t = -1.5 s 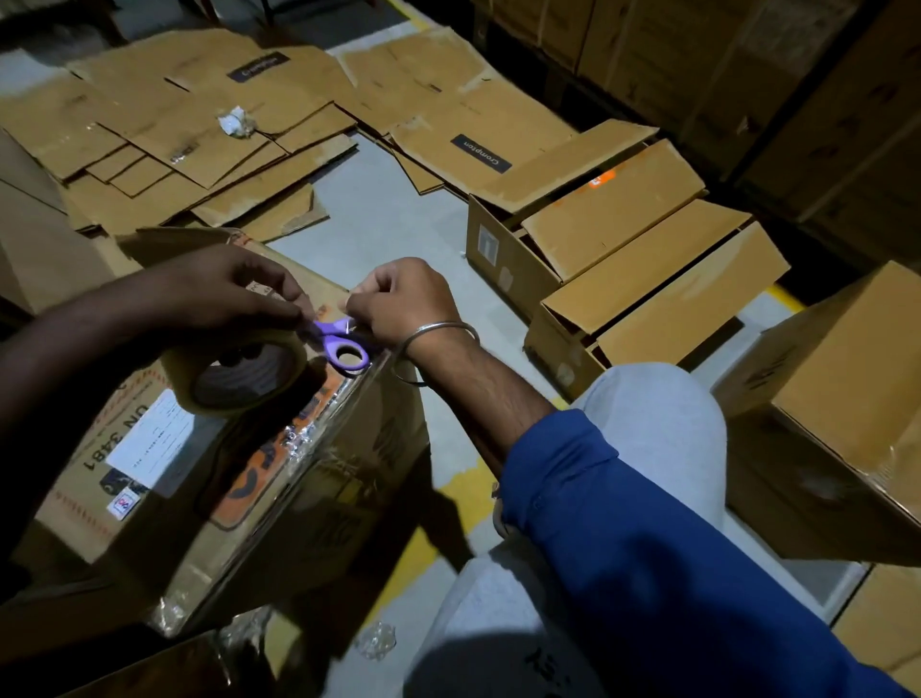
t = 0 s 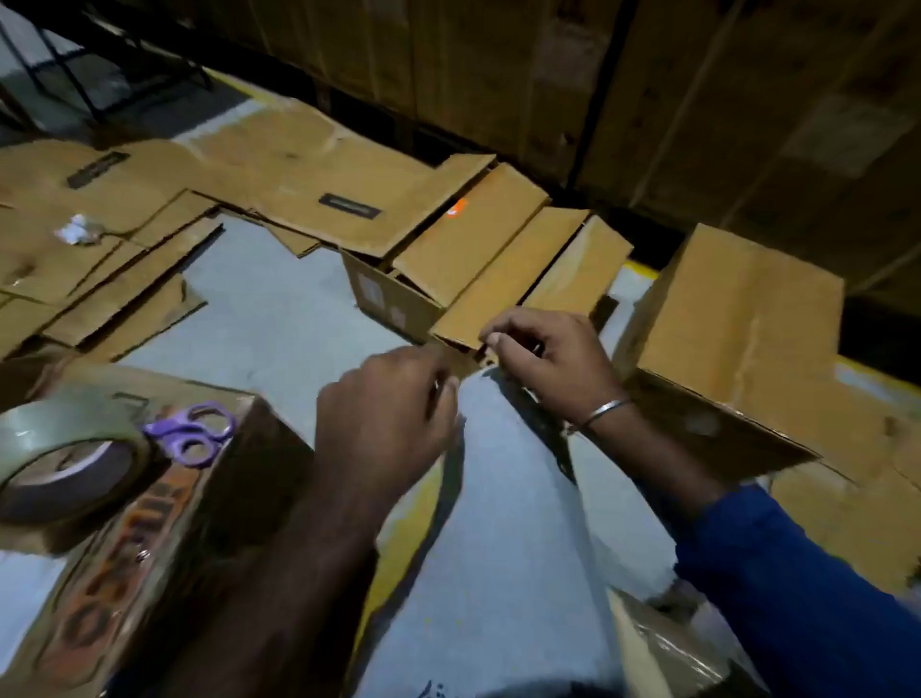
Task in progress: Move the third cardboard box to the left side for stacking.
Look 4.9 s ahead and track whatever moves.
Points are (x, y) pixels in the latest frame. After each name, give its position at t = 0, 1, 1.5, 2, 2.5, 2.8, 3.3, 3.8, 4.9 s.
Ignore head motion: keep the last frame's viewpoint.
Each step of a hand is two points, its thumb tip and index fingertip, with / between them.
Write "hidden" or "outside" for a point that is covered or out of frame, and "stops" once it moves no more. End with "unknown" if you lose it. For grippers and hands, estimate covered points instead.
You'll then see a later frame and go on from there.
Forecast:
cardboard box with white labels: (734, 345) (751, 349) (784, 338) (839, 376) (727, 381) (750, 383) (773, 361) (864, 374) (784, 427)
left hand: (462, 374)/(446, 374) (688, 379)/(643, 364) (713, 354)/(677, 352) (664, 400)/(664, 417) (630, 427)/(636, 454) (634, 424)/(631, 449) (629, 314)/(622, 321) (754, 376)/(724, 379) (724, 366)/(714, 343)
right hand: (497, 334)/(484, 342) (794, 428)/(811, 443) (858, 372)/outside (792, 349)/(819, 323) (843, 343)/(855, 328) (882, 450)/(866, 458) (893, 392)/(894, 391) outside (769, 424)/(761, 411)

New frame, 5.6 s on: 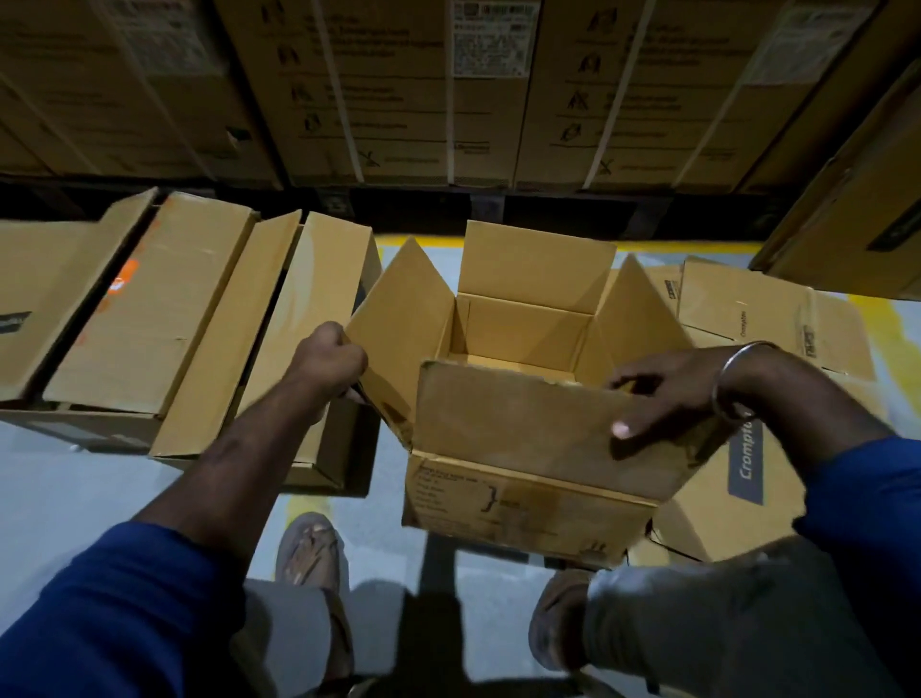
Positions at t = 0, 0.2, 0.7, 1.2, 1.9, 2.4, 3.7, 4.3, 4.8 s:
cardboard box with white labels: (521, 396) (527, 396) (503, 369) (486, 371) (476, 364) (479, 378) (476, 388) (456, 256) (118, 247)
left hand: (356, 360)/(352, 345) (355, 365)/(353, 350) (347, 408)/(338, 401) (386, 428)/(409, 355) (389, 403)/(364, 410) (405, 406)/(381, 414) (428, 479)/(400, 500) (396, 329)/(358, 315) (4, 351)/outside
right hand: (612, 437)/(603, 397) (614, 403)/(618, 397) (560, 376)/(562, 375) (538, 418)/(530, 414) (545, 299)/(550, 254) (515, 368)/(521, 344) (508, 461)/(547, 472) (521, 326)/(560, 303) (137, 292)/(207, 244)

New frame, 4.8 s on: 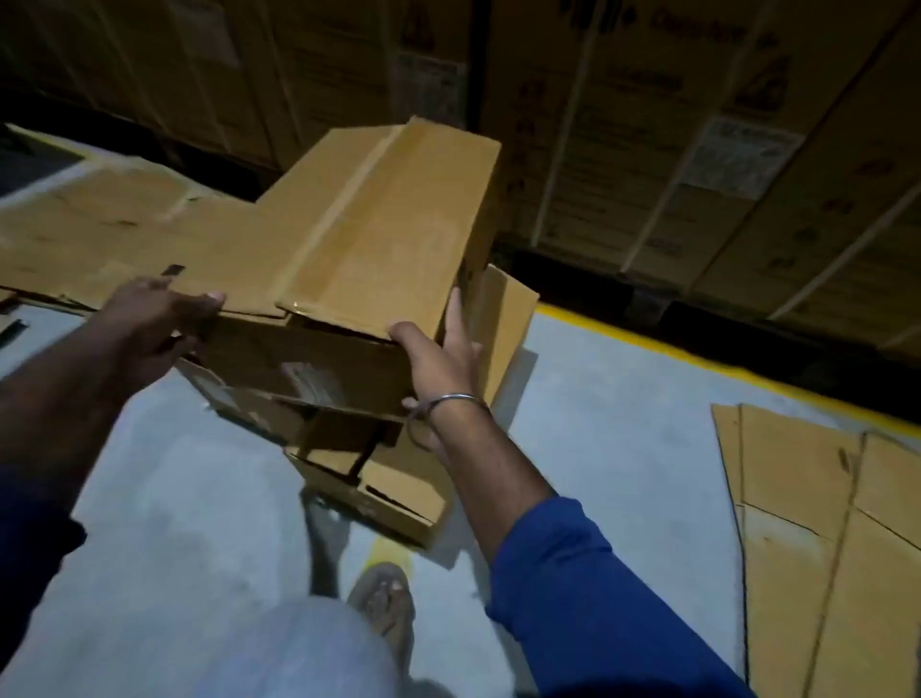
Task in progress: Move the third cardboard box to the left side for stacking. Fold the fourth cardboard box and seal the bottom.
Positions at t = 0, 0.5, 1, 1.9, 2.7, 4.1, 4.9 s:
cardboard box with white labels: (360, 259) (283, 268) (294, 262) stops
long Crompton cardboard box: (875, 590) (875, 590) (875, 590) (875, 590) (875, 590) (855, 564) outside
left hand: (215, 312)/(202, 302) (142, 301)/(134, 294) (304, 386)/(302, 399) (867, 667)/(837, 674) (820, 697)/outside (655, 433)/(629, 453) (764, 574)/(762, 606)
right hand: (389, 315)/(451, 284) (250, 348)/(308, 318) (408, 397)/(402, 392) outside outside (706, 669)/(706, 625) (867, 421)/(838, 422)

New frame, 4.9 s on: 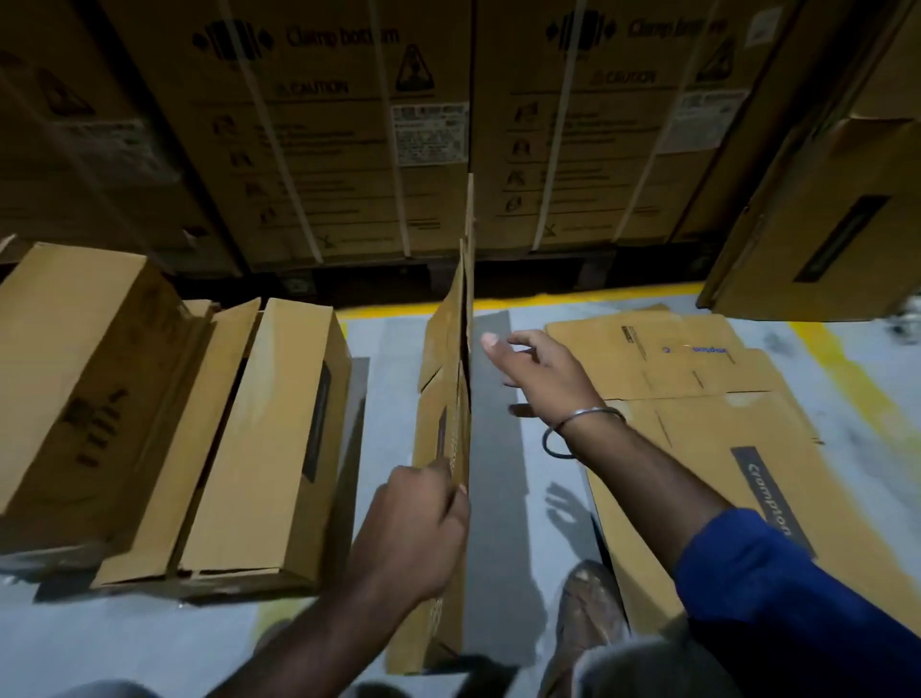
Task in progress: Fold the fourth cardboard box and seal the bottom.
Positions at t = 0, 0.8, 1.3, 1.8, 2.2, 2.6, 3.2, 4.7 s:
long Crompton cardboard box: (443, 439) (466, 442) (446, 423) (433, 428) (428, 433) (448, 399) (429, 418) (462, 429)
left hand: (464, 479)/(447, 509) (445, 412)/(461, 437) (358, 433)/(356, 446) (275, 389)/(271, 396) (346, 480)/(323, 483) (324, 421)/(308, 424) (328, 439)/(318, 435) (421, 494)/(420, 444)
right hand: (489, 333)/(504, 335) (534, 344)/(529, 342) (563, 348)/(547, 349) (590, 428)/(589, 425) (548, 419)/(560, 420) (581, 413)/(587, 414) (515, 412)/(494, 364) (439, 356)/(437, 341)

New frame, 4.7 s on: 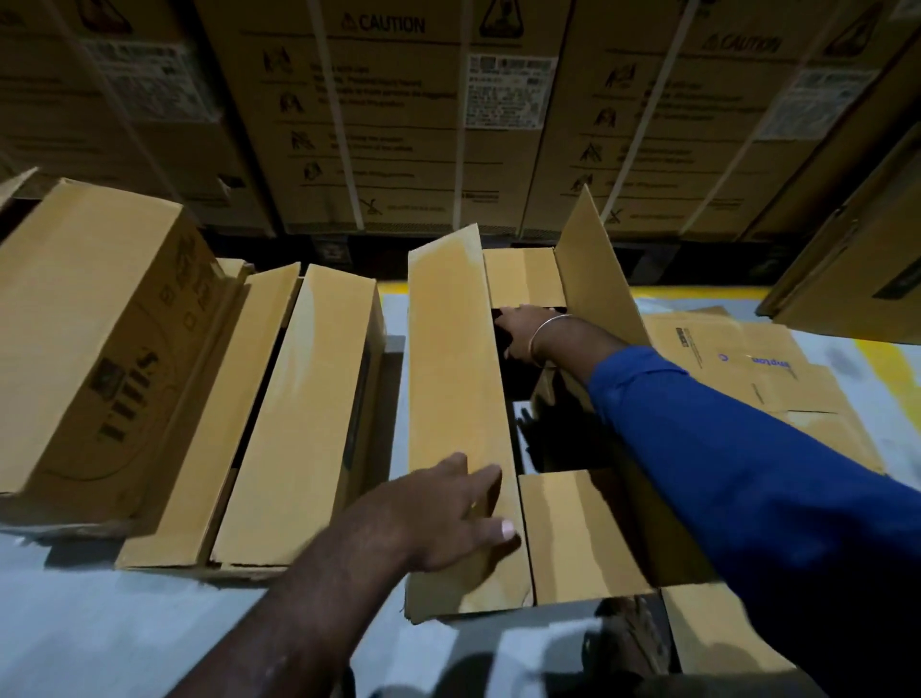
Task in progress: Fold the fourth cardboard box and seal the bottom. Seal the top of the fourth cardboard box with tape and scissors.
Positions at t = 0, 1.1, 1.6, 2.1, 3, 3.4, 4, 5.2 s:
long Crompton cardboard box: (525, 432) (500, 418) (497, 420) (506, 413) (511, 402) stops
left hand: (513, 520)/(501, 455) (472, 495)/(442, 434) (474, 540)/(400, 471) (490, 529)/(417, 455) outside/(290, 648) unknown
right hand: (507, 349)/(502, 331) (566, 518)/(569, 450) (556, 512)/(620, 442) (560, 494)/(627, 430) (431, 607)/(423, 547) unknown

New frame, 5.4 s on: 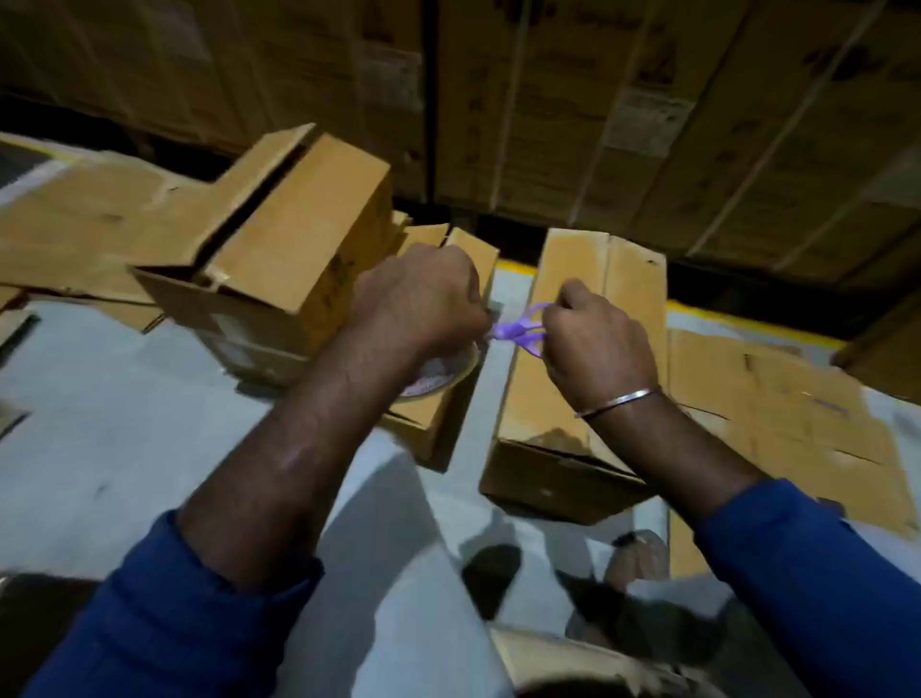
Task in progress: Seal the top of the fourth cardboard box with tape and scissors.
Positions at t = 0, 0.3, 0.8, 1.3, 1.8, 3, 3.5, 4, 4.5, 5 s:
clear tape roll: (437, 368) (579, 367) (620, 373) (639, 385) (640, 348) (606, 302) (606, 304) (611, 304) (614, 337) (620, 374)
purple-handled scissors: (515, 332) (693, 345) (673, 301) (687, 304) (653, 278) (600, 231) (616, 218) (611, 242) (615, 283) (614, 302)
left hand: (487, 311)/(470, 309) (581, 326)/(572, 338) (614, 339)/(610, 346) (635, 354)/(630, 352) (639, 367)/(615, 344) (618, 319)/(605, 330) (616, 322)/(606, 333) (618, 316)/(610, 329) (610, 335)/(610, 354) (616, 364)/(611, 383)
right hand: (557, 351)/(561, 335) (671, 376)/(683, 395) (635, 341)/(659, 313) (652, 341)/(671, 313) (632, 312)/(648, 290) (616, 239)/(618, 238) (607, 233)/(615, 227) (603, 260)/(613, 252) (598, 308)/(605, 297) (598, 322)/(601, 312)

